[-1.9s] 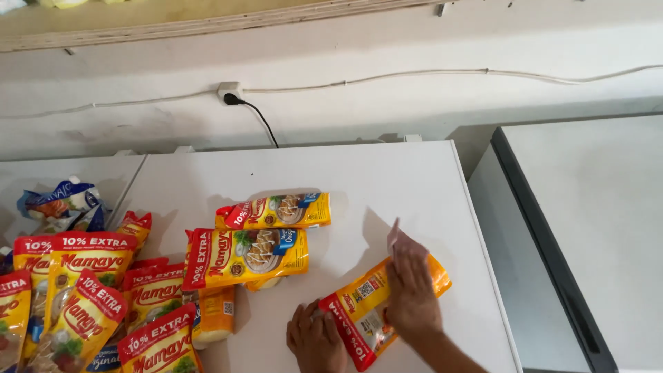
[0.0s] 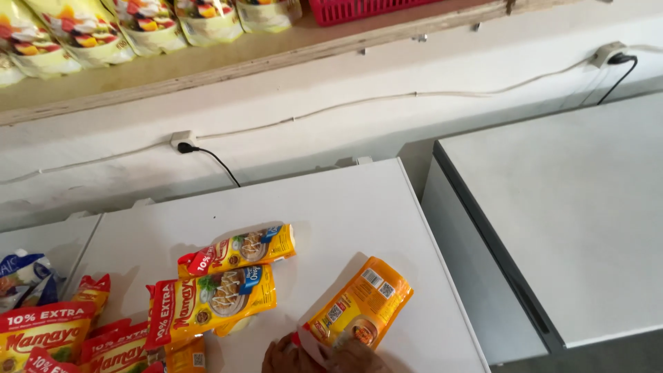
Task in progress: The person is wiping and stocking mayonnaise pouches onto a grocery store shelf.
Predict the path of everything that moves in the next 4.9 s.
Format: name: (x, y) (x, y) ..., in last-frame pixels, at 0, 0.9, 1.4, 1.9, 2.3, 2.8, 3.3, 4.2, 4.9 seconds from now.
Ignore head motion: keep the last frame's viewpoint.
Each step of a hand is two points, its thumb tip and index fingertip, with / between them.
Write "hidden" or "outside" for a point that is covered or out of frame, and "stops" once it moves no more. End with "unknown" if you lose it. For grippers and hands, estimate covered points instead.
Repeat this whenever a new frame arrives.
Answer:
yellow Mamayo mayonnaise pouch with red top: (355, 311) (407, 292) (419, 273) outside hidden hidden outside outside outside
small pinkish wiping cloth: hidden (431, 270) (454, 249) outside hidden hidden hidden hidden hidden
right hand: (362, 345)/(354, 328) (430, 263)/(423, 261) (450, 229)/(444, 233) outside unknown

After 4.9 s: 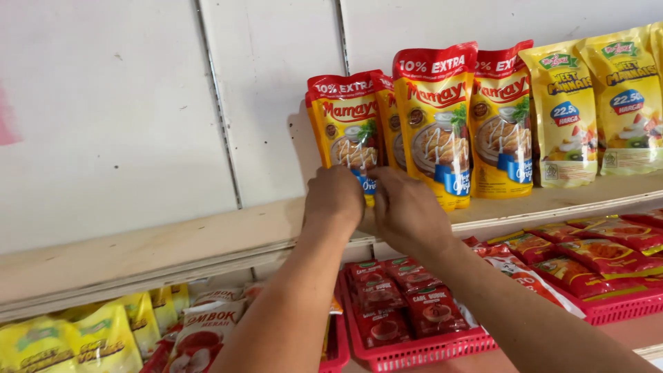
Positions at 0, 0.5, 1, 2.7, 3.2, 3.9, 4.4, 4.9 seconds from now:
yellow Mamayo mayonnaise pouch with red top: (350, 135) (316, 159) hidden hidden hidden hidden hidden hidden
left hand: (349, 195)/(342, 191) outside unknown
right hand: (377, 194)/(371, 180) outside/(286, 371) outside outside outside outside outside outside

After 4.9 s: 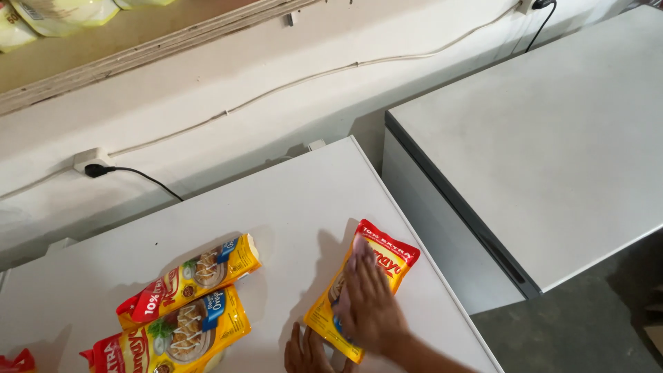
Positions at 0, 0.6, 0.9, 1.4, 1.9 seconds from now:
small pinkish wiping cloth: (362, 250) (356, 229) (317, 285) (337, 286) (344, 301)
left hand: (350, 341)/(316, 317) (355, 345)/(313, 320) (349, 341)/(311, 318) (357, 344)/(314, 321) (328, 331)/(313, 319)
right hand: (341, 304)/(358, 263) (354, 260)/(351, 230) (331, 319)/(323, 299) (347, 317)/(336, 287) (351, 326)/(342, 306)

